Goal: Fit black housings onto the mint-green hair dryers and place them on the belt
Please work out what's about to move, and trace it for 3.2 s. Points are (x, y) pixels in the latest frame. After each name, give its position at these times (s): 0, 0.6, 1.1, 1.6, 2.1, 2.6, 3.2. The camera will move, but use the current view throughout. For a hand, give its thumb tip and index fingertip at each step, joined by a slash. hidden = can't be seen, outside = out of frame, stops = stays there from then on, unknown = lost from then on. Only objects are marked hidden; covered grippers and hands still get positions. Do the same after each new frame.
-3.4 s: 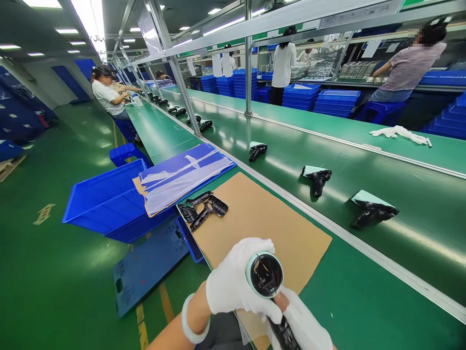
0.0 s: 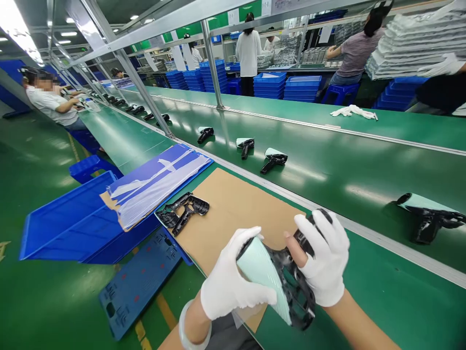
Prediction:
mint-green and black hair dryer: (275, 275) (262, 270) (271, 197) (275, 163) stops
black plastic housing: (291, 267) (274, 265) (276, 199) (277, 167) stops
black plastic housing: (172, 214) (172, 214) (172, 214) (171, 214) (149, 233) (207, 232) (252, 244)
mint-green and black hair dryer: (194, 207) (194, 207) (194, 207) (194, 207) (198, 206) (212, 223) (238, 257)
left hand: (282, 305)/(261, 230) (247, 243)/(253, 227) (195, 217)/(199, 218) (162, 213)/(161, 214) (140, 231)/(147, 230) (193, 226)/(207, 224) (223, 241)/(243, 234)
right hand: (291, 229)/(288, 233) (278, 248)/(265, 257) unknown

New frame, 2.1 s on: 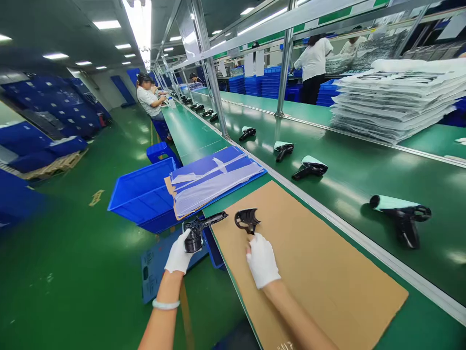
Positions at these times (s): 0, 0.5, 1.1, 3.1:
black plastic housing: (197, 232) (264, 267) (329, 317) outside
mint-green and black hair dryer: (248, 222) (264, 252) (306, 326) (346, 349)
left hand: (190, 228)/(195, 229) (254, 257)/(266, 257) (302, 307)/(322, 300) outside/(308, 281)

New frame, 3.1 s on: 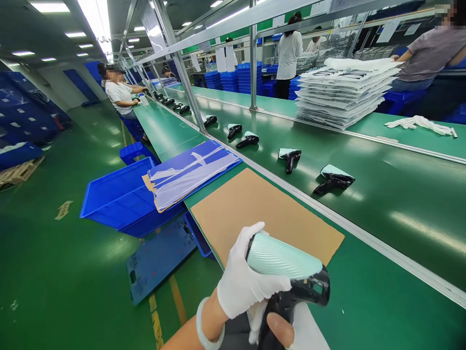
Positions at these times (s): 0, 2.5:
black plastic housing: (291, 290) (312, 284)
mint-green and black hair dryer: (287, 266) (292, 294)
left hand: (288, 280)/(262, 227) (297, 316)/(274, 236)
right hand: (266, 310)/(257, 299) (296, 263)/(284, 258)

